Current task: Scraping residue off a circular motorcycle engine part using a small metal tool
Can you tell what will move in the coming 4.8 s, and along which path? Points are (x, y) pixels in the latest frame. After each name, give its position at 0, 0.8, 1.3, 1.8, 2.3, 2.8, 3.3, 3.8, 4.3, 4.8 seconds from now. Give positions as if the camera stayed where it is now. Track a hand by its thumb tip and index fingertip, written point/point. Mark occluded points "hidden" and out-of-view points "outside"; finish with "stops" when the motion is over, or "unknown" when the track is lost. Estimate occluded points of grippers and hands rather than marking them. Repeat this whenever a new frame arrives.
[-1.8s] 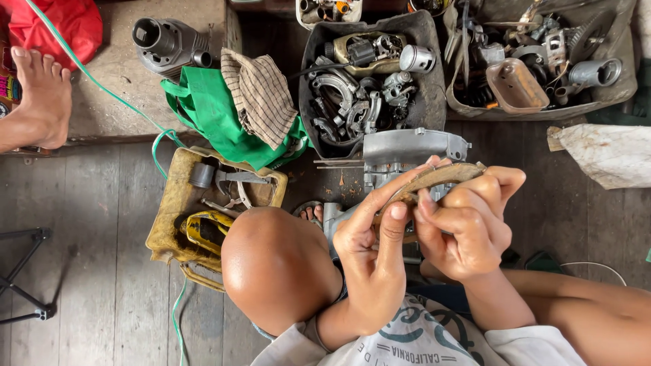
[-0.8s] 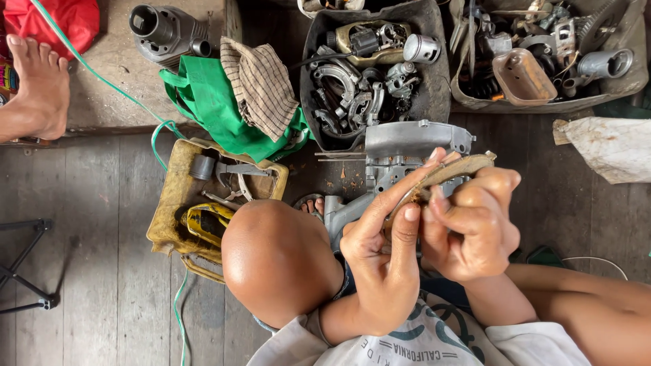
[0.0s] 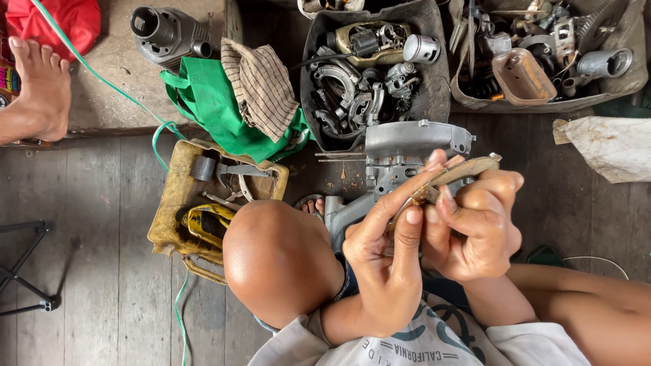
brown ring-shaped clutch plate: (444, 190) (455, 197) (439, 193) (451, 207) (451, 210) (448, 196) (448, 199) (435, 190) (436, 190) (426, 192)
small metal scraper blade: (430, 194) (443, 196) (407, 203) (450, 205) (463, 202) (432, 194) (430, 195) (411, 200) (414, 201) (399, 206)
left hand: (414, 207)/(432, 169) (427, 212)/(448, 177) (403, 210)/(426, 175) (411, 229)/(437, 193) (413, 232)/(439, 194) (408, 217)/(431, 170) (411, 215)/(433, 172) (404, 208)/(426, 168) (406, 212)/(425, 168) (396, 212)/(414, 169)
right hand: (439, 207)/(442, 208) (454, 204)/(457, 203) (419, 212)/(421, 217) (456, 217)/(460, 223) (465, 214)/(476, 218) (444, 207)/(447, 214) (441, 204)/(445, 210) (424, 210)/(427, 213) (428, 204)/(436, 214) (413, 211)/(415, 220)

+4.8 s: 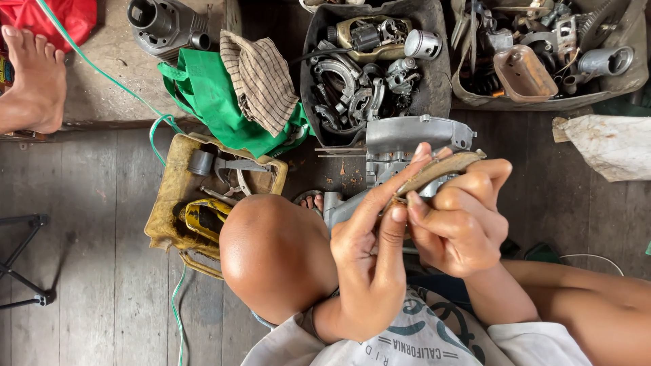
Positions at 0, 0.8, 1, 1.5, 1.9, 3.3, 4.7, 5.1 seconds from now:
brown ring-shaped clutch plate: (431, 184) (429, 191) (424, 193) (423, 193) (425, 191) (439, 191) (512, 227) (519, 193)
small metal scraper blade: (402, 200) (411, 197) (398, 208) (396, 210) (397, 208) (437, 190) (642, 225) (646, 178)
left hand: (400, 204)/(419, 161) (402, 215)/(416, 164) (395, 214)/(413, 164) (392, 217)/(411, 166) (393, 214)/(413, 164) (404, 211)/(423, 168) (456, 218)/(483, 176) (487, 186)/(474, 127)
right hand: (416, 205)/(418, 214) (423, 207)/(426, 210) (412, 214)/(417, 223) (409, 215)/(414, 225) (411, 211)/(417, 223) (439, 198)/(447, 211) (644, 240)/(649, 219) outside

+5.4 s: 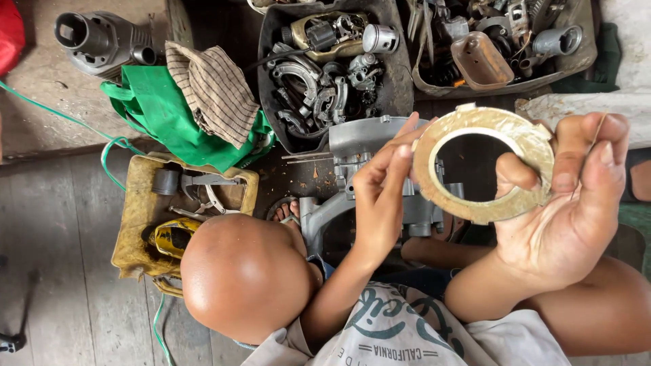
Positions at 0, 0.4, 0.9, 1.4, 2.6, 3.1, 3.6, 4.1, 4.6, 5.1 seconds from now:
brown ring-shaped clutch plate: (483, 165) (491, 158) (425, 168) (425, 194) (395, 214) (379, 215) (398, 222) (390, 220) (382, 222) (387, 233)
small metal scraper blade: (597, 134) (565, 136) (525, 138) (590, 192) (405, 196) (380, 204) (410, 197) (390, 205) (378, 219) (407, 213)
left hand: (407, 149)/(433, 143) (425, 161)/(444, 129) (376, 181)/(393, 138) (365, 202)/(379, 165) (367, 229)/(402, 182) (352, 221)/(380, 178) (371, 230)/(401, 189) (366, 228)/(388, 187) (356, 233)/(384, 189) (357, 255)/(387, 196)
right hand: (604, 150)/(602, 129) (603, 134)/(597, 109) (530, 154)/(538, 136) (596, 205)/(606, 192) (413, 206)/(419, 211) (394, 213)/(394, 215) (416, 209)/(420, 209) (400, 216)/(402, 216) (392, 227)/(395, 230) (408, 225)/(427, 222)

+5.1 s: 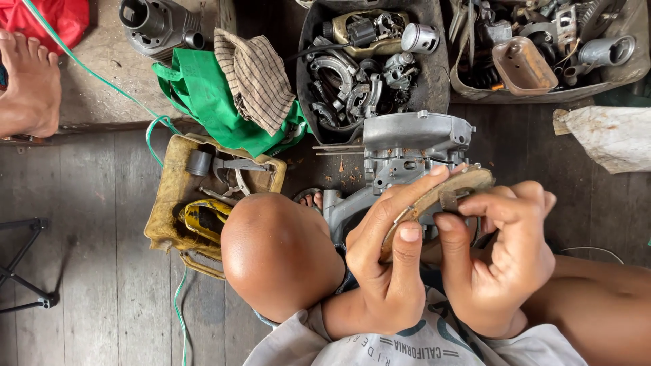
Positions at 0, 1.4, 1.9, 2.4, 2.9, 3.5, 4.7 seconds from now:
brown ring-shaped clutch plate: (437, 210) (429, 198) (433, 194) (443, 183) (442, 178) (442, 186) (461, 200)
small metal scraper blade: (450, 200) (418, 204) (412, 206) (429, 193) (423, 190) (424, 200) (455, 198)
left hand: (409, 227)/(438, 177) (401, 216)/(419, 167) (402, 210)/(418, 164) (415, 209)/(433, 158) (413, 197)/(433, 150) (416, 212)/(430, 165) (424, 224)/(452, 175)
right hand: (450, 211)/(468, 211) (429, 213)/(420, 202) (423, 213)/(419, 207) (446, 187)/(434, 200) (440, 192)/(432, 201) (445, 193)/(432, 201) (462, 204)/(462, 204)

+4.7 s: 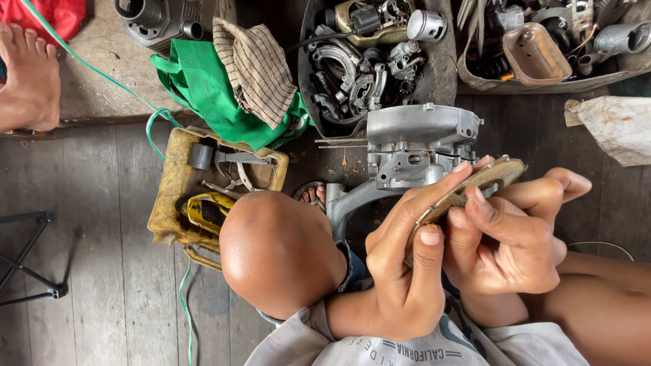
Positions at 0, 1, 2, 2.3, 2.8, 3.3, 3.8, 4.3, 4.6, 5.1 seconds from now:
brown ring-shaped clutch plate: (465, 206) (442, 198) (434, 193) (430, 193) (430, 191) (429, 190) (426, 186) (427, 181) (425, 181) (421, 183)
small metal scraper blade: (459, 200) (427, 193) (425, 182) (401, 192) (403, 185) (403, 182) (404, 184) (394, 188) (396, 186) (399, 183)
left hand: (425, 231)/(456, 178) (397, 218)/(429, 172) (397, 207)/(421, 163) (393, 204)/(414, 165) (393, 195)/(415, 158) (392, 196)/(418, 158) (393, 199)/(417, 154) (386, 195)/(407, 155) (388, 196)/(407, 155) (383, 195)/(401, 161)
right hand: (466, 207)/(467, 206) (439, 203)/(437, 195) (439, 193)/(435, 184) (420, 201)/(413, 194) (420, 195)/(415, 186) (421, 191)/(415, 183) (423, 184)/(419, 178) (414, 198)/(407, 190) (422, 191)/(414, 177) (421, 188)/(413, 191)

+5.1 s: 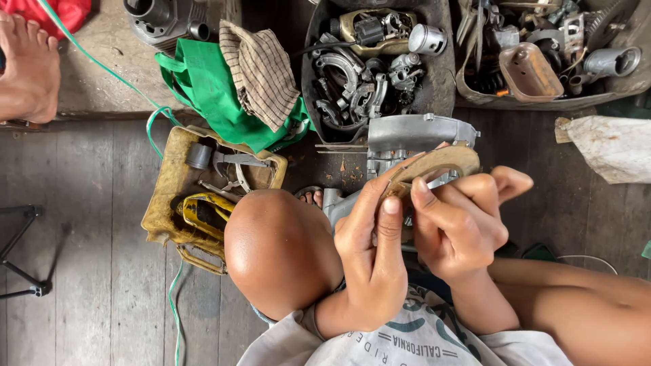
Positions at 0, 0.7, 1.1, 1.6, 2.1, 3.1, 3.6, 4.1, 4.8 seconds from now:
brown ring-shaped clutch plate: (427, 188) (427, 188) (432, 191) (431, 192) (428, 194) (440, 179) (504, 232) (508, 258) (505, 204)
small metal scraper blade: (404, 188) (397, 193) (409, 190) (403, 191) (392, 199) (441, 171) outside outside (609, 175)
left hand: (391, 199)/(408, 167) (391, 204)/(425, 165) (398, 202)/(431, 167) (396, 204)/(431, 170) (394, 206)/(420, 173) (417, 209)/(416, 187) (454, 229)/(461, 209) (474, 220)/(482, 205) (469, 188)/(473, 176)
right hand: (425, 194)/(417, 196) (422, 196)/(411, 198) (428, 197)/(415, 192) (425, 200)/(412, 197) (420, 211)/(405, 202) (453, 187)/(453, 173) outside/(623, 251) (596, 278)/(568, 296) (629, 196)/(620, 172)

